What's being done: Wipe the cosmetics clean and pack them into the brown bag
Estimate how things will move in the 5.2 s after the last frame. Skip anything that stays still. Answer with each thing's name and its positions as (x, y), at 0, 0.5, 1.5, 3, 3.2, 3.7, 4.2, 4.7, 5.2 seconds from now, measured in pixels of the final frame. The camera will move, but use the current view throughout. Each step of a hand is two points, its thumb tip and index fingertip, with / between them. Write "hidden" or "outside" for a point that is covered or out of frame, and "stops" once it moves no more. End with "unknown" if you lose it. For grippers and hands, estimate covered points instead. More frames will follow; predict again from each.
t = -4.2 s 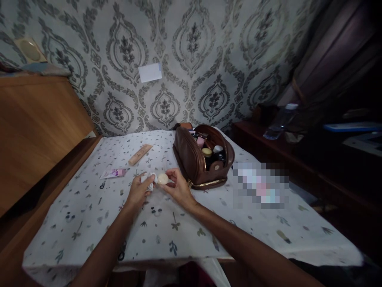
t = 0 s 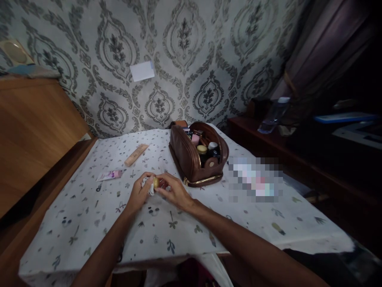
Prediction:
left hand: (153, 176)/(156, 177) (154, 177)/(156, 180) (154, 177)/(153, 179) (154, 178)/(153, 183) (155, 178)/(153, 184) (155, 179)/(152, 183) (150, 173)/(152, 180) (148, 173)/(153, 181) (150, 177)/(150, 183)

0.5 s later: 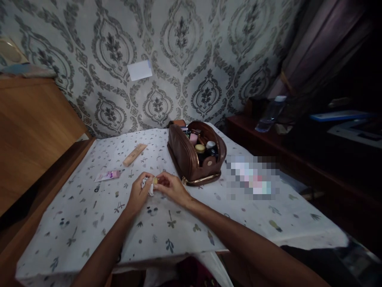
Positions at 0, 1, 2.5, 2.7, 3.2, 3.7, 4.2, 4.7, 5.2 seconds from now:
left hand: (152, 177)/(154, 180) (153, 177)/(152, 179) (153, 178)/(152, 183) (153, 178)/(152, 184) (153, 178)/(150, 183) (148, 173)/(151, 180) (146, 173)/(151, 181) (148, 177)/(148, 183) (156, 184)/(153, 177)
right hand: (153, 185)/(156, 182) (153, 193)/(151, 180) (152, 186)/(154, 182) (152, 190)/(154, 183) (153, 190)/(153, 183) (154, 185)/(154, 178) (153, 187)/(153, 180) (152, 189)/(157, 183) (160, 176)/(159, 181)

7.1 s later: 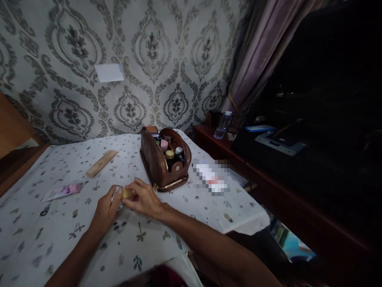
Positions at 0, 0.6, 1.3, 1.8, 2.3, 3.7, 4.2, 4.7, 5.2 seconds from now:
small cream jar with gold lid: (127, 194) (122, 197) (121, 195) (122, 197) (128, 196) (171, 143) (166, 146) (165, 146) (164, 149)
crumpled white wipe: (118, 200) (115, 207) (114, 205) (115, 193) hidden (115, 200) stops
left hand: (122, 190)/(123, 195) (120, 187)/(121, 197) (116, 184)/(119, 193) (120, 189)/(120, 197) (127, 196)/(126, 197) (116, 183)/(114, 199) (119, 182)/(115, 198) (118, 185)/(116, 198) (116, 187)/(115, 194)
right hand: (122, 202)/(123, 192) (120, 206)/(118, 193) (115, 207)/(120, 191) (119, 207)/(119, 193) (125, 203)/(125, 195) (173, 147)/(171, 139) (170, 150)/(169, 146) (170, 150)/(166, 144) (171, 153)/(166, 148)

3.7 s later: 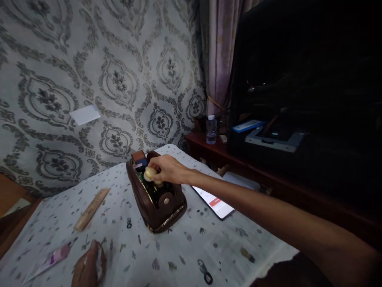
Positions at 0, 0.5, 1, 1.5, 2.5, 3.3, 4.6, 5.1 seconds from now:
small cream jar with gold lid: (150, 174) (148, 177) (147, 177) (148, 179) (149, 182) (151, 183) stops
left hand: (97, 240)/(99, 261) (100, 238)/(99, 260) (101, 241)/(102, 258) (100, 243)/(103, 251) (99, 246)/(101, 246) (100, 244)/(103, 246) (102, 245)/(106, 253) (101, 245)/(105, 248)
right hand: (153, 178)/(149, 169) (152, 181)/(151, 175) (153, 180)/(150, 173) (155, 182)/(151, 177) (155, 182)/(148, 179) (155, 182)/(149, 180) (154, 185)/(153, 184) (153, 180)/(153, 181)

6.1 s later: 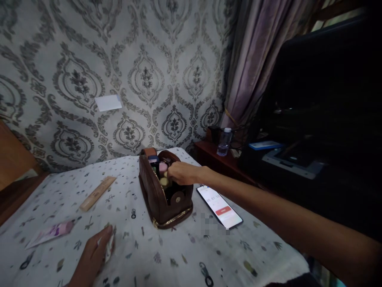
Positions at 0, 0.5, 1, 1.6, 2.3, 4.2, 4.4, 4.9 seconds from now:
crumpled white wipe: (110, 246) (104, 245) (61, 229) (70, 230) (114, 237) hidden (90, 267) (100, 241)
pink and white cosmetic tube: (53, 232) (53, 232) hidden hidden (123, 241) (116, 230) (115, 231) (117, 237)
left hand: (110, 230)/(110, 236) (108, 227)/(107, 244) (67, 221)/(71, 222) (74, 226)/(73, 229) (120, 234)/(125, 223) unknown
right hand: (173, 178)/(172, 182) (137, 231)/(153, 242) (105, 257)/(110, 265) (101, 262)/(110, 261) (118, 236)/(117, 232) (122, 236)/(122, 222) (120, 244)/(119, 225) (121, 253)/(120, 233)

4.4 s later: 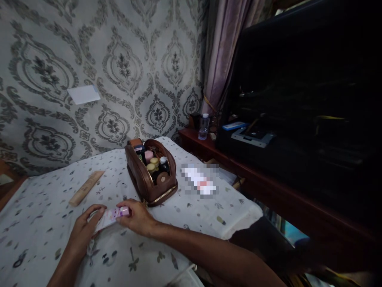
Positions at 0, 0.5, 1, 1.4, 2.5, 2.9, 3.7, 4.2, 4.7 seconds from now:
crumpled white wipe: (91, 244) (97, 224) (115, 222) (102, 231) (106, 228) (96, 234) hidden hidden hidden
pink and white cosmetic tube: (111, 216) (110, 222) (118, 221) (114, 223) (113, 226) (107, 230) (116, 222) (108, 224) (106, 227)
left hand: (106, 208)/(105, 209) (94, 209)/(98, 211) (117, 215)/(122, 211) (104, 219)/(109, 220) (107, 217)/(108, 220) (97, 216)/(99, 228) (113, 224)/(119, 212) (96, 219)/(100, 226) (94, 223)/(100, 215)
right hand: (116, 222)/(114, 208) (118, 230)/(115, 215) (124, 224)/(124, 220) (124, 225)/(125, 220) (123, 228)/(121, 222) (115, 233)/(119, 223) (116, 232)/(121, 220) (116, 229)/(119, 217) (114, 224)/(117, 216)

